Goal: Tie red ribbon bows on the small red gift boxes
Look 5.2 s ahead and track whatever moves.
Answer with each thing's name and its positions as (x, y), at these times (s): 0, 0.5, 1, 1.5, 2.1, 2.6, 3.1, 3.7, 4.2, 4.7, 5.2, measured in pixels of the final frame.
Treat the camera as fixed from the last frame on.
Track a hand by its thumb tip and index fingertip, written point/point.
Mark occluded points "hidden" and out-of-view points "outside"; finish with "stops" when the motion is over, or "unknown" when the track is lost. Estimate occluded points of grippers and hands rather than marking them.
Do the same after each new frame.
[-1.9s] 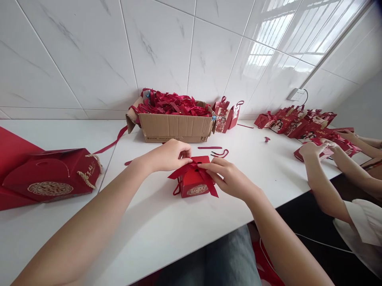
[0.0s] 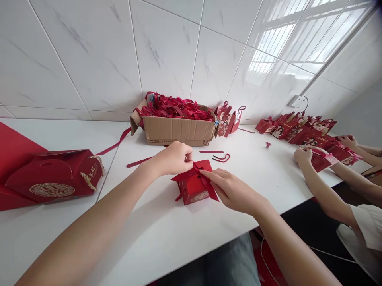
small red gift box with red cord handle: (196, 185) (193, 185) (194, 183) (193, 186) (191, 187) (204, 181) (204, 181) (202, 181) (205, 179) (200, 183) (195, 188)
red ribbon bow: (196, 170) (194, 169) (196, 167) (193, 170) (194, 171) (203, 165) (203, 169) (204, 172) stops
left hand: (191, 165)/(187, 167) (191, 160)/(187, 163) (192, 159)/(187, 161) (192, 163)/(187, 165) (194, 159)/(190, 162) (207, 192)/(210, 181) (199, 185)/(196, 185) (193, 183)/(202, 179) (207, 195)/(210, 184) (202, 167)/(200, 162) (203, 171)/(199, 169)
right hand: (214, 185)/(198, 173) (211, 187)/(195, 174) (213, 181)/(202, 167) (211, 188)/(191, 172) (208, 187)/(188, 179) (217, 175)/(206, 169) (220, 176)/(209, 162) (202, 157)/(203, 160) (217, 172)/(213, 161) (219, 184)/(220, 168) (213, 175)/(210, 172)

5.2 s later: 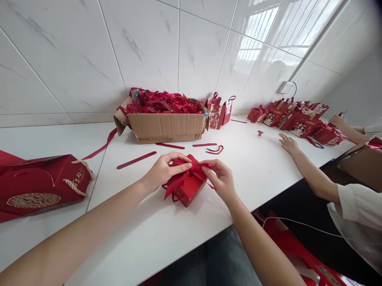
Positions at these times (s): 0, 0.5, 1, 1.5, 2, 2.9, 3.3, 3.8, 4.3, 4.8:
small red gift box with red cord handle: (188, 182) (186, 184) (186, 185) (185, 184) (186, 183) (200, 181) (247, 153) (255, 139) stops
red ribbon bow: (195, 167) (195, 169) (195, 174) (194, 170) (189, 171) (204, 169) (255, 147) (257, 129) stops
small red gift box with gold rope handle: (42, 186) (42, 186) (42, 186) (42, 186) (42, 186) (42, 186) (42, 186) (42, 186) (51, 183) (139, 177)
left hand: (193, 164)/(191, 163) (194, 169)/(190, 171) (193, 172)/(188, 174) (193, 167)/(189, 168) (180, 167)/(172, 170) (186, 163)/(180, 167) (187, 179)/(187, 172) (178, 186)/(181, 178) (77, 177)/(43, 168) (138, 183)/(136, 160)
right hand: (204, 167)/(202, 165) (203, 166)/(200, 168) (204, 165)/(200, 166) (206, 166)/(203, 167) (214, 164)/(212, 165) (200, 198)/(222, 163) (240, 166)/(272, 158) (240, 162)/(240, 163) stops

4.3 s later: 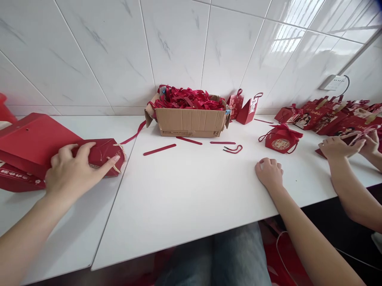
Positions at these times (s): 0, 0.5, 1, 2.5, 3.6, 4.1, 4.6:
small red gift box with gold rope handle: (98, 157) (160, 162) (186, 158) stops
long red satin ribbon: hidden hidden hidden (239, 167) hidden (337, 231) (278, 142)
left hand: (115, 156)/(94, 146) (159, 167)/(159, 148) (186, 178)/(174, 141) (187, 179)/(179, 144) (184, 181)/(180, 145) (185, 182)/(181, 144) (177, 170)/(178, 144)
right hand: (259, 163)/(259, 163) (259, 163)/(259, 163) (250, 149)/(252, 145) (241, 199)/(236, 190) unknown

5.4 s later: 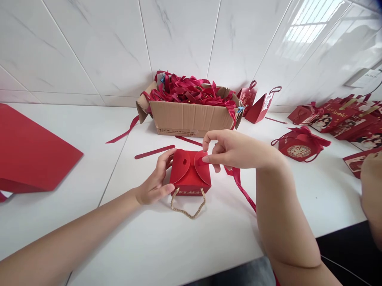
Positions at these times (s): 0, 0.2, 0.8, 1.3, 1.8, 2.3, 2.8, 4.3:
small red gift box with gold rope handle: (190, 172) (191, 173) (191, 173) (192, 180) (192, 183) (193, 182) (193, 182) (194, 188)
long red satin ribbon: (236, 176) (236, 177) (232, 177) (231, 173) (226, 181) (223, 181) (231, 158) (224, 190)
left hand: (173, 187)/(177, 151) (173, 188)/(178, 151) (174, 187)/(178, 151) (173, 199)/(182, 158) (173, 200)/(183, 158) (174, 197)/(185, 156) (184, 180)/(170, 182) (175, 155)/(170, 174)
right hand: (205, 162)/(207, 155) (204, 164)/(206, 161) (199, 163)/(201, 164) (211, 173)/(202, 167) (212, 178)/(199, 180) (217, 172)/(206, 169) (252, 112)/(242, 102) (179, 165)/(187, 160)

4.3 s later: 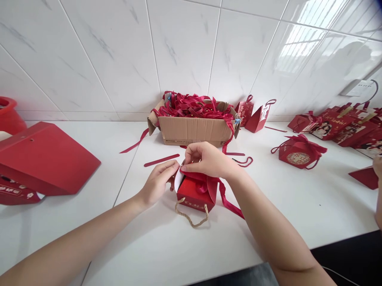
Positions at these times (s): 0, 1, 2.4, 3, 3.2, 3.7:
long red satin ribbon: (222, 191) (197, 179) (202, 131) (194, 105) (202, 101) (202, 111)
left hand: (180, 161)/(175, 177) (114, 47)/(128, 77) (130, 46)/(155, 71) (155, 52)/(169, 83) (170, 61)/(181, 88) (179, 73)/(187, 91)
right hand: (183, 170)/(190, 165) (231, 203)/(222, 217) (208, 106)/(195, 114) (196, 107)/(188, 122) (203, 109)/(196, 132) (200, 103)/(201, 134)

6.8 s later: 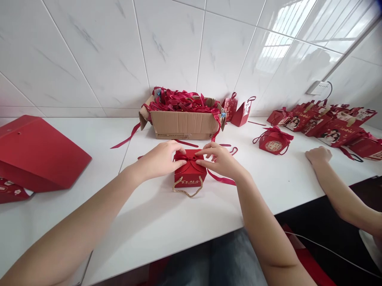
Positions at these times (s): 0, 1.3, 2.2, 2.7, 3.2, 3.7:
long red satin ribbon: (192, 160) (193, 161) (201, 152) (197, 154) (196, 154) (195, 156)
left hand: (187, 161)/(186, 159) (185, 160)/(179, 164) (188, 160)/(191, 165) (204, 143)/(198, 147) (202, 144)/(201, 143) (188, 161)/(183, 162)
right hand: (198, 163)/(194, 156) (201, 159)/(202, 160) (209, 152)/(204, 150) (199, 153)/(203, 153) unknown

